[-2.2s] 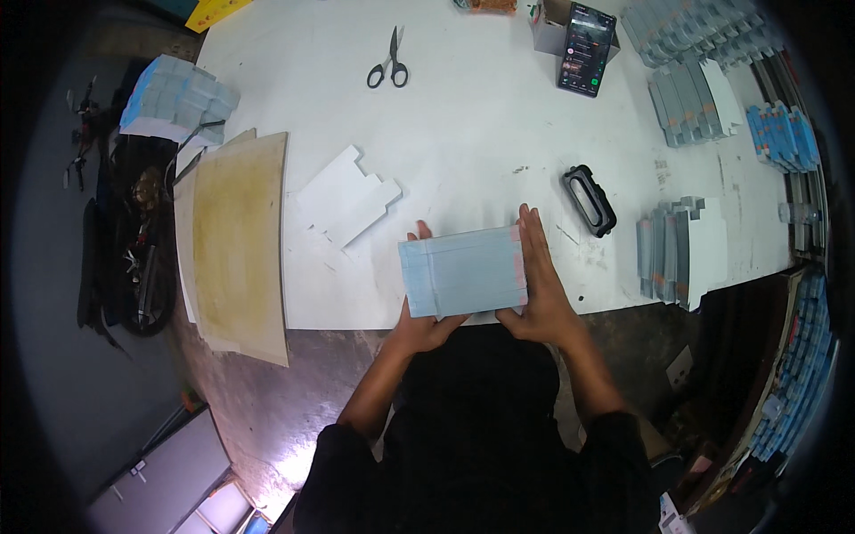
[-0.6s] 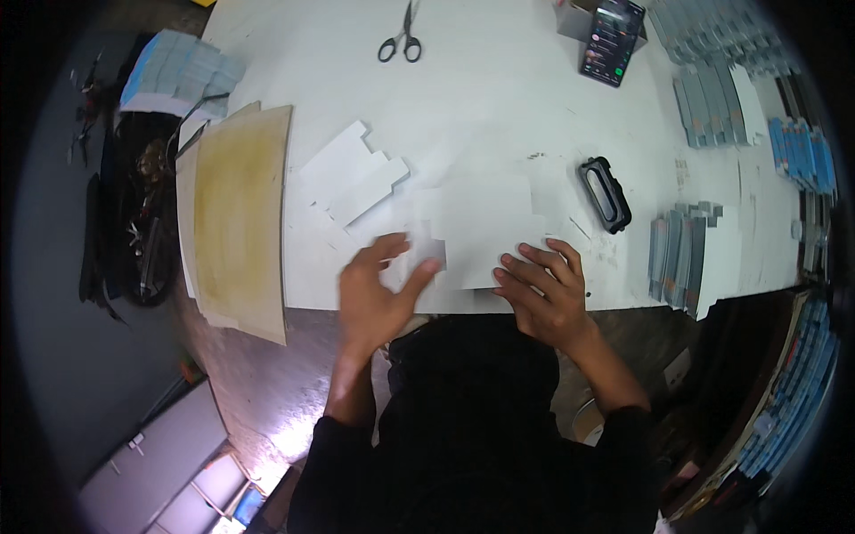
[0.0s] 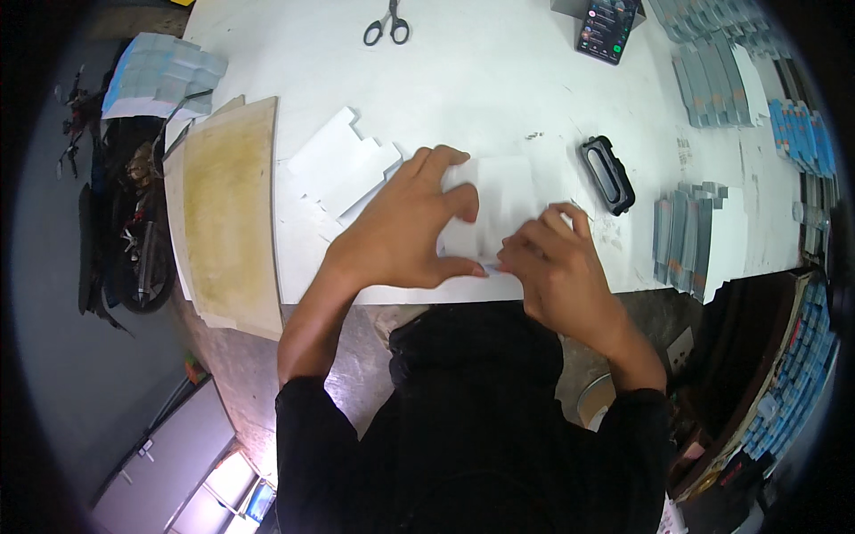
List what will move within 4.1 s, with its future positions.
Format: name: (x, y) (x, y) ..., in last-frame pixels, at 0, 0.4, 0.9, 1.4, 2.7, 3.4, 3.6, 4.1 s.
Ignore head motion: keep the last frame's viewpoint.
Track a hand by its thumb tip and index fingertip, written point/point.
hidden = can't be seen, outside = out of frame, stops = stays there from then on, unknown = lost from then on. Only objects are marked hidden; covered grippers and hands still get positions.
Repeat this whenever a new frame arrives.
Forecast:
black plastic case: (608, 175) (608, 175) (608, 175) (639, 105) (668, 82) stops
white and blue carton blank: (486, 214) (493, 201) (487, 203) (487, 198) (612, 176) hidden hidden hidden
white and blue carton blank: hidden hidden hidden hidden (494, 218) (618, 176) stops
left hand: (470, 272)/(466, 206) (467, 238)/(476, 115) (463, 243)/(478, 112) (465, 244)/(477, 122) (470, 230)/(464, 194) (482, 280)/(468, 177) (479, 277)/(462, 224) (472, 259)/(472, 204)
right hand: (516, 269)/(514, 261) (508, 236)/(552, 169) (517, 228)/(554, 165) (603, 139)/(631, 105) (510, 277)/(511, 253) (616, 220)/(610, 209) (615, 215)/(612, 201) (515, 261)/(513, 223)

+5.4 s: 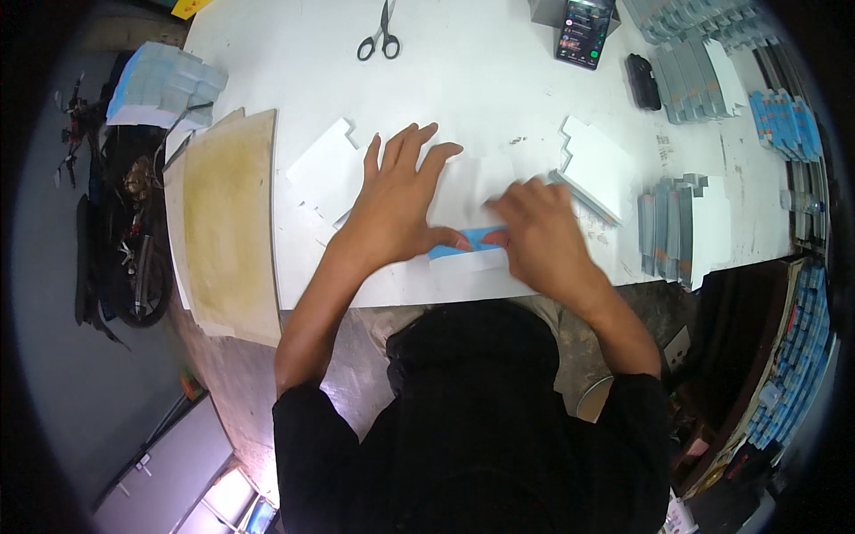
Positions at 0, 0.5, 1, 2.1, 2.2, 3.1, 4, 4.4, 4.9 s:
white and blue carton blank: (470, 207) (593, 166) (593, 166) hidden hidden hidden hidden hidden hidden
white and blue carton blank: hidden hidden (481, 207) (601, 163) (601, 163) (601, 163) hidden hidden hidden
white and blue carton blank: hidden hidden hidden (480, 216) (480, 214) (478, 207) (602, 166) stops
left hand: (456, 241)/(457, 148) (470, 270)/(460, 214) (466, 249)/(466, 168) (460, 269)/(448, 230) (460, 268)/(449, 225) (454, 237)/(464, 133) (463, 267)/(446, 224) (459, 266)/(449, 219) (458, 258)/(453, 209)
right hand: (499, 239)/(493, 217) (551, 250)/(554, 218) (504, 237)/(522, 204) (494, 275)/(489, 250) (497, 271)/(494, 251) (501, 238)/(529, 197) (500, 270)/(498, 242) (491, 261)/(497, 235) (496, 261)/(506, 238)

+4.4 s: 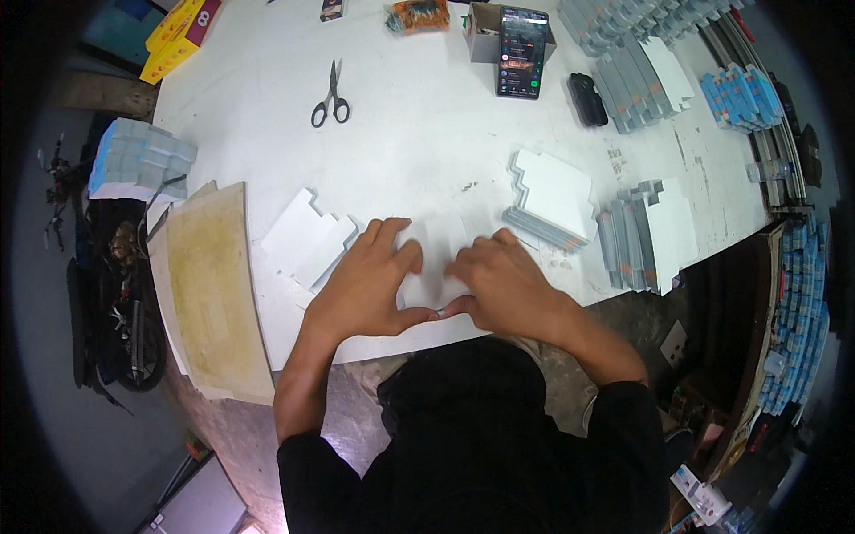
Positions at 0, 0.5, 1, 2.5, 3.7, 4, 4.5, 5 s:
white and blue carton blank: (437, 266) (441, 259) (434, 255) (553, 199) hidden hidden hidden hidden
white and blue carton blank: hidden hidden hidden (426, 257) (557, 192) (557, 192) hidden hidden
white and blue carton blank: hidden hidden hidden hidden (431, 253) (427, 255) (537, 206) (560, 192)
left hand: (427, 315)/(412, 273) (426, 308)/(414, 263) (424, 299)/(413, 213) (423, 304)/(407, 202) (421, 298)/(412, 210) (425, 295)/(399, 195) (435, 322)/(405, 249) (431, 316)/(411, 274)
right hand: (457, 305)/(460, 281) (462, 305)/(468, 282) (469, 286)/(450, 263) (456, 291)/(447, 273) (449, 276)/(465, 240) (450, 275)/(465, 238) (547, 254)/(537, 239) (460, 314)/(451, 293)

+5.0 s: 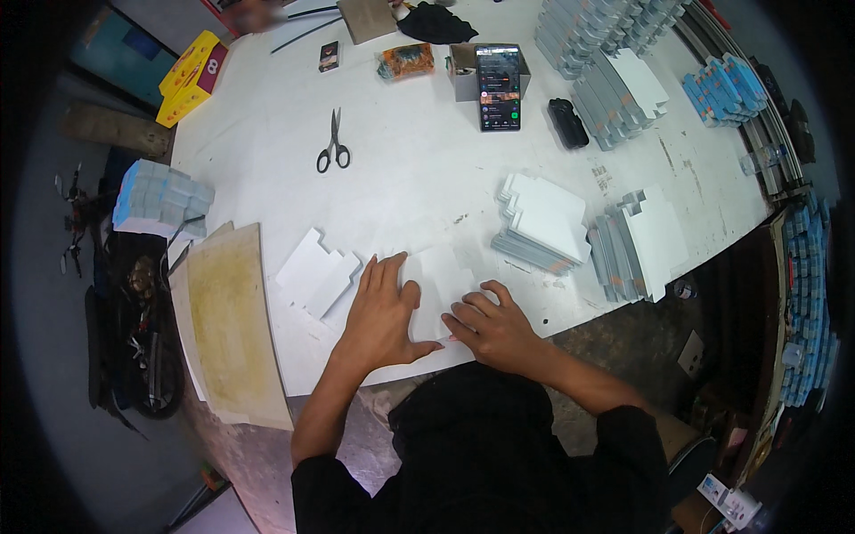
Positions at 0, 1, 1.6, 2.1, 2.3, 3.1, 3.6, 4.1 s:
white and blue carton blank: (436, 291) (473, 260) (546, 216) (546, 216) (546, 216) hidden hidden hidden
white and blue carton blank: hidden hidden (435, 290) (425, 286) (431, 287) (534, 217) stops
left hand: (433, 341)/(411, 303) (434, 346)/(402, 269) (431, 343)/(411, 297) (422, 319)/(403, 234) (430, 331)/(408, 243) (435, 338)/(414, 292) stops
right hand: (460, 338)/(450, 318) (516, 294)/(499, 282) (460, 340)/(453, 318) (450, 304)/(464, 265) (462, 315)/(445, 301) (502, 140)/(511, 117) (499, 133)/(506, 108) (474, 111)/(525, 94)

